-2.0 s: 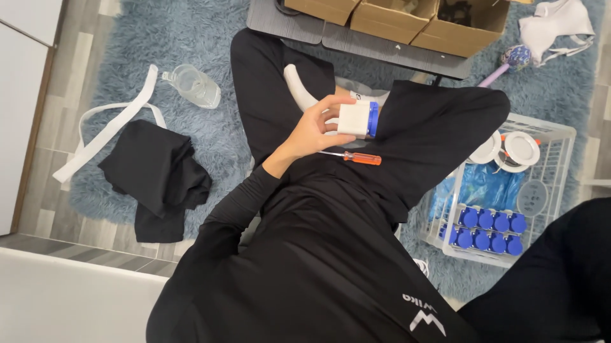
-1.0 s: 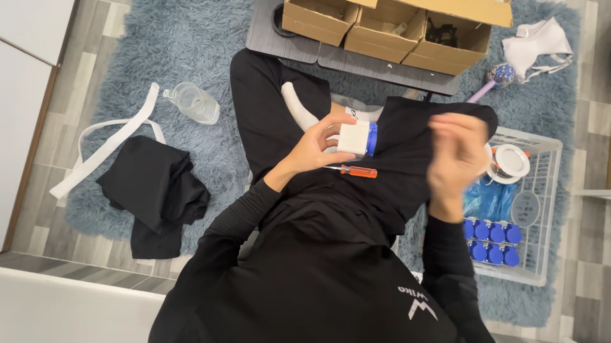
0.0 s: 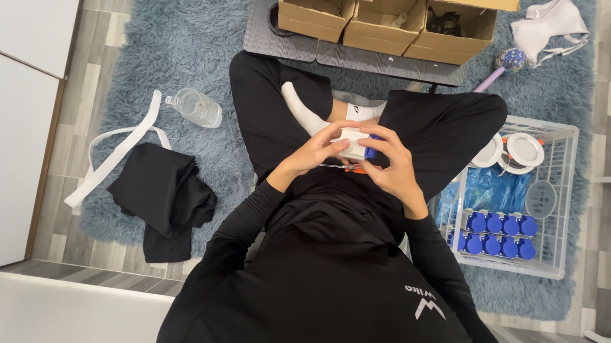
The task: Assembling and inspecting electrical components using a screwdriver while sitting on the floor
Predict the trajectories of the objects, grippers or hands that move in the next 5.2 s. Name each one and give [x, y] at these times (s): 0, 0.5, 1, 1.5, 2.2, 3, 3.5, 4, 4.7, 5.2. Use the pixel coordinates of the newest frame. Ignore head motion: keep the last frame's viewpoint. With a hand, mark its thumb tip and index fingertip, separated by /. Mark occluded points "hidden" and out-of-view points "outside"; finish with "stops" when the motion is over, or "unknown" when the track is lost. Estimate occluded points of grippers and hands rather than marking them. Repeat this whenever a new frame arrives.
assembled white socket with blue cap: [357, 145] [352, 146] [377, 155] hidden hidden [453, 231] [458, 215] hidden hidden hidden
blue capped socket insert: hidden hidden hidden hidden hidden outside outside [348, 15] outside outside
left hand: [346, 141]/[359, 123] [340, 141]/[355, 131] [352, 147]/[364, 145] [354, 166]/[364, 152] [310, 247]/[318, 249] [336, 181]/[338, 175] outside [356, 0]/[346, 2] [347, 7]/outside outside
right hand: [353, 157]/[358, 140] [346, 164]/[356, 137] [363, 170]/[375, 144] unknown

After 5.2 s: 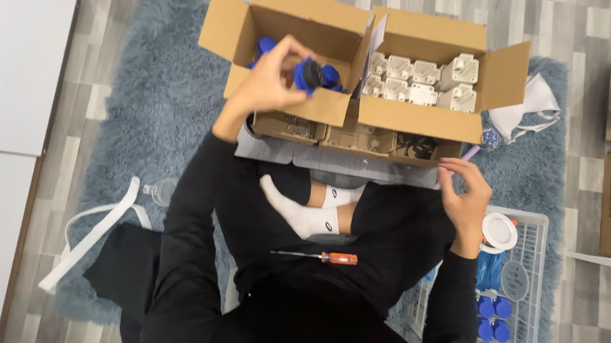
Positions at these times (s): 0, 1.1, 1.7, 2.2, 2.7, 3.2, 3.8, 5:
blue capped socket insert: [307, 75] [323, 179] [326, 171] [328, 168] [335, 169] [335, 165] [338, 166] [337, 159]
black rubber gasket: hidden hidden [409, 141] [423, 155] [347, 176] [342, 175] [344, 175] [337, 163]
left hand: [306, 95]/[305, 59] [327, 195]/[336, 171] [332, 185]/[336, 163] [332, 182]/[331, 160] [342, 178]/[345, 160] [335, 174]/[338, 169] [335, 183]/[337, 182] [327, 164]/[329, 164]
right hand: [441, 171]/[442, 165] [398, 140]/[406, 146] [413, 145]/[410, 134] [428, 166]/[439, 156] [356, 179]/[359, 168] [352, 180]/[352, 172] [356, 179]/[361, 163] [344, 167]/[345, 164]

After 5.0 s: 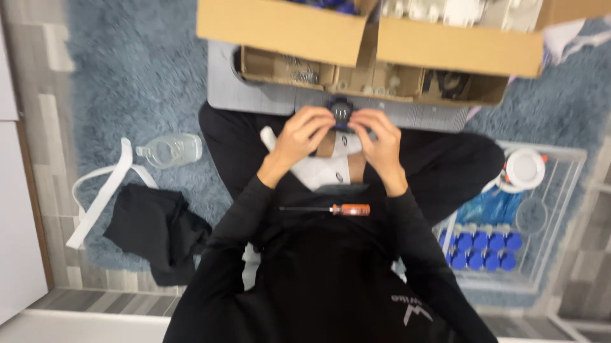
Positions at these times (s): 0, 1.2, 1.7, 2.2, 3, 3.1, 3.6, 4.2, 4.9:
blue capped socket insert: [341, 113] [341, 118] [343, 119] [339, 117] [338, 120] [337, 121] [333, 119] [320, 132] [315, 123]
black rubber gasket: [341, 118] [341, 122] [342, 126] [336, 122] [335, 123] [334, 123] [332, 122] [321, 135] [315, 126]
white socket housing: [516, 13] [516, 13] [516, 13] [516, 13] [516, 13] [516, 13] [516, 13] [515, 4] [495, 89]
left hand: [329, 120]/[332, 121] [331, 126]/[330, 127] [336, 134]/[333, 125] [341, 133]/[330, 101] [339, 134]/[329, 105] [338, 134]/[328, 106] [339, 132]/[332, 101] [335, 141]/[318, 115] [328, 141]/[314, 100]
right hand: [350, 122]/[350, 119] [351, 127]/[349, 127] [354, 130]/[351, 130] [349, 132]/[348, 129] [349, 136]/[346, 132] [348, 137]/[345, 133] [494, 24]/[506, 27] [512, 9]/[517, 15] [559, 89]/[506, 47]

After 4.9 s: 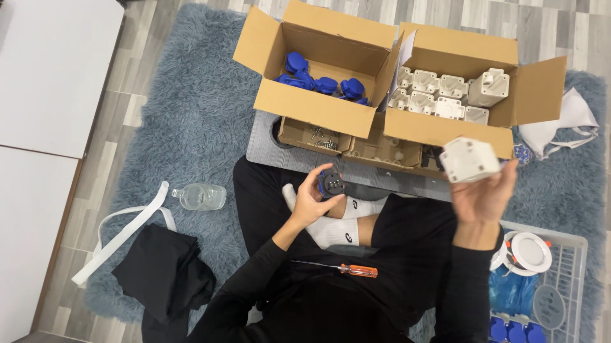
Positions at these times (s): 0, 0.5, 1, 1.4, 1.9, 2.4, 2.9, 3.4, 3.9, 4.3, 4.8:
blue capped socket insert: [330, 184] [327, 176] [324, 173] [339, 188] [352, 194] [349, 189] [334, 200] [321, 188] [321, 189] [323, 186] [316, 182]
black rubber gasket: [330, 186] [329, 177] [325, 173] hidden hidden hidden hidden hidden hidden hidden hidden
white socket housing: [470, 160] [407, 186] [370, 190] [361, 190] [359, 192] [358, 188] [339, 190] [337, 187] [337, 187] [339, 185] [331, 185]
left hand: [340, 199]/[331, 165] [328, 184]/[326, 155] [331, 188]/[324, 158] [348, 204]/[343, 173] [355, 207]/[354, 185] [355, 205]/[352, 183] [343, 202]/[338, 172] [323, 185]/[327, 173] [325, 185]/[329, 173] [327, 185]/[330, 171] [317, 171]/[326, 170]
right hand: [516, 160]/[474, 133] [406, 212]/[406, 178] [367, 208]/[372, 198] [352, 205]/[372, 171] [354, 206]/[358, 178] [352, 201]/[358, 176] [349, 211]/[349, 190] [395, 335]/[388, 323] [401, 331]/[402, 329] [384, 333]/[373, 325] [381, 258]/[378, 255]

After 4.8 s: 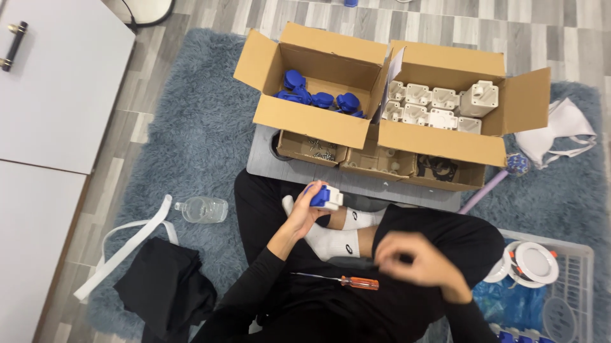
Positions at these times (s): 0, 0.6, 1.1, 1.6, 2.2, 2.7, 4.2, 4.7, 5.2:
blue capped socket insert: [319, 196] [317, 203] [314, 202] [313, 206] [307, 213] [309, 214] [351, 248] [342, 224] [343, 185]
white socket housing: [333, 198] [331, 203] [328, 202] [327, 205] [323, 211] [327, 214] [354, 230] [352, 220] [341, 191]
left hand: [319, 186]/[328, 185] [325, 195]/[327, 186] [321, 194]/[322, 189] [324, 201]/[323, 191] [317, 208]/[315, 198] [321, 207]/[320, 199] [370, 260]/[357, 233] [363, 236]/[353, 211] [351, 199]/[344, 173]
right hand: [384, 267]/[381, 264] [362, 153]/[367, 157] [362, 159]/[362, 163] [375, 160]/[385, 145] [384, 152]/[390, 145] [379, 176]/[380, 164] [368, 229]/[367, 235] [369, 226]/[363, 228] [355, 286]/[359, 283]

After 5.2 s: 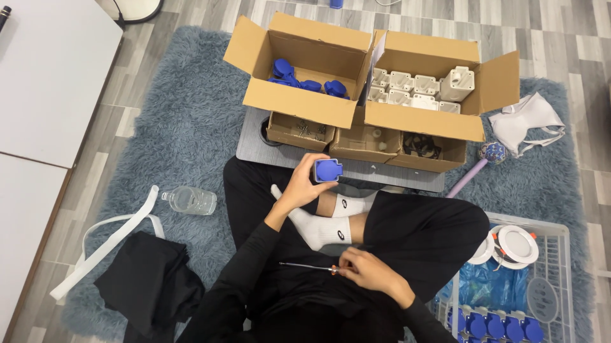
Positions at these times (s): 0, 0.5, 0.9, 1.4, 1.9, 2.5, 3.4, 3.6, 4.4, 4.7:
blue capped socket insert: [327, 170] [331, 165] [333, 167] [335, 169] [334, 164] [334, 164] [334, 164] [334, 164] [338, 164] [340, 168]
white socket housing: [326, 176] [328, 173] [330, 174] [333, 178] [333, 174] [333, 174] [333, 174] [333, 174] [337, 175] [339, 178]
orange-handled screwdriver: [337, 270] [350, 245] [385, 166] [343, 132] [358, 132] [382, 135] [386, 150] [388, 154] [401, 135] [393, 132]
small metal screw: hidden hidden hidden hidden [305, 126] [305, 132] [314, 155] [319, 164] [351, 163] [350, 161]
left hand: [335, 184]/[328, 158] [341, 181]/[327, 154] [339, 182]/[331, 150] [350, 186]/[332, 155] [336, 166]/[319, 142] [308, 139]/[309, 126] [315, 157]/[316, 150] [320, 168]/[320, 160] [353, 186]/[344, 155] [354, 180]/[345, 162]
right hand: [340, 273]/[344, 269] [356, 252]/[355, 240] [399, 170]/[412, 154] [347, 135]/[354, 123] [370, 133]/[381, 122] [409, 137]/[420, 127] [411, 148]/[423, 133] [409, 151]/[420, 134] [411, 126]/[435, 98] [404, 122]/[424, 96]

